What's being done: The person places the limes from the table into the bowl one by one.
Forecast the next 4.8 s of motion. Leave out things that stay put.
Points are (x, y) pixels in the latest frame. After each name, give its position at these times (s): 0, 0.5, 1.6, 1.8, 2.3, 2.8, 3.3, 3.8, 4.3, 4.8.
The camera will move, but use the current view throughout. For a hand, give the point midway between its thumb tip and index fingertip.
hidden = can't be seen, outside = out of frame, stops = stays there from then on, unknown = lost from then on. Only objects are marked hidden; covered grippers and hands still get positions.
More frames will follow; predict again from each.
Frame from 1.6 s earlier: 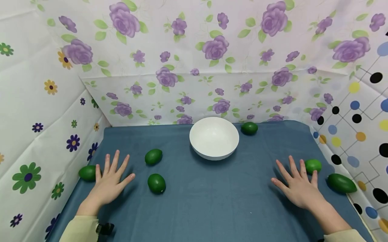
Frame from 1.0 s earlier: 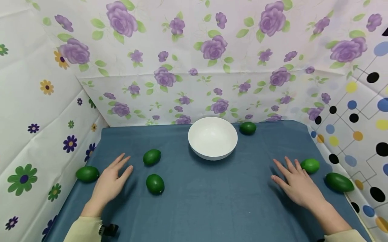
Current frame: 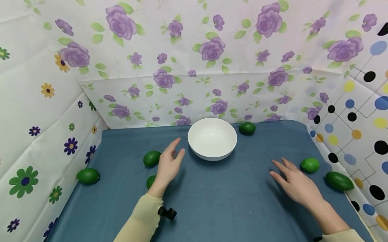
white bowl: (212, 139) (212, 139) (212, 140) (212, 141) (212, 150) (211, 153) stops
left hand: (180, 142) (202, 150) (202, 155) (203, 158) (202, 168) (197, 169) stops
right hand: (265, 166) (266, 168) (264, 171) (264, 171) (262, 170) (260, 170) (257, 169) (252, 144) (240, 127) (240, 127)

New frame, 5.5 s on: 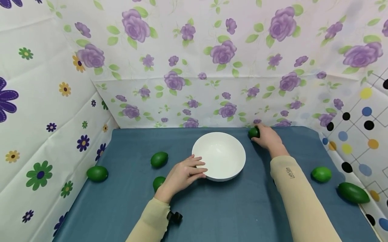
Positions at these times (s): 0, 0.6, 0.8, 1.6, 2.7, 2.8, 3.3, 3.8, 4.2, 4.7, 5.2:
dark green lime: (255, 133) (256, 134) (256, 135) (264, 136) (262, 148) (262, 148) (262, 150) (263, 151) (262, 152) (259, 152) (255, 151)
right hand: (250, 131) (249, 132) (250, 133) (256, 134) (254, 145) (254, 146) (254, 147) (254, 148) (253, 149) (250, 149) (246, 149)

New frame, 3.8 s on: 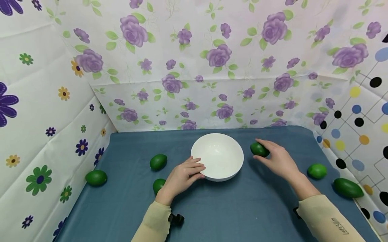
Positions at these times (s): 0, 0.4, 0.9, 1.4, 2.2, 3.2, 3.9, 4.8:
dark green lime: (259, 150) (259, 151) (256, 151) (252, 150) (239, 149) (225, 150) (220, 152) (214, 151)
right hand: (251, 147) (250, 148) (248, 148) (244, 148) (232, 148) (217, 149) (213, 151) (207, 150)

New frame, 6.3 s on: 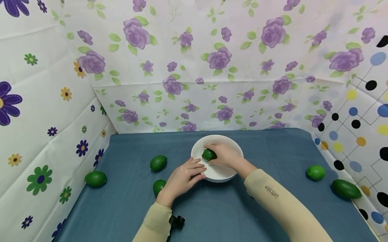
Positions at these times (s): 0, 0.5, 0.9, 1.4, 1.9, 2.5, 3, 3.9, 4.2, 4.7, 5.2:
right hand: (203, 154) (206, 152) (207, 153) (212, 152) (241, 149) (259, 156) (272, 158) (287, 160) (290, 159) (303, 164) (308, 171)

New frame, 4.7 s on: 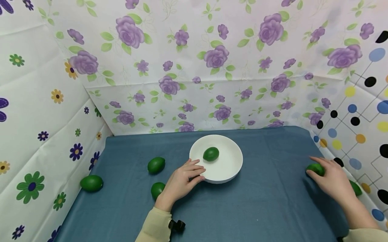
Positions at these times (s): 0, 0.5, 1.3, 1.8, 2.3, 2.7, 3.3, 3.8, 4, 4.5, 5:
right hand: (302, 162) (308, 170) (304, 167) (306, 166) (308, 165) (306, 165) (303, 164) stops

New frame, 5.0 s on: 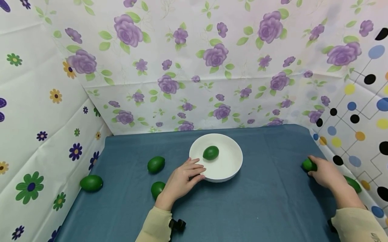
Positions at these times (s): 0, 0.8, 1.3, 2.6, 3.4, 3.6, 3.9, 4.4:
bright green lime: (310, 165) (309, 163) (296, 157) (269, 151) (253, 152) (248, 153) (241, 153) (234, 154)
right hand: (303, 163) (300, 161) (286, 155) (260, 149) (246, 150) (241, 152) (234, 152) (227, 153)

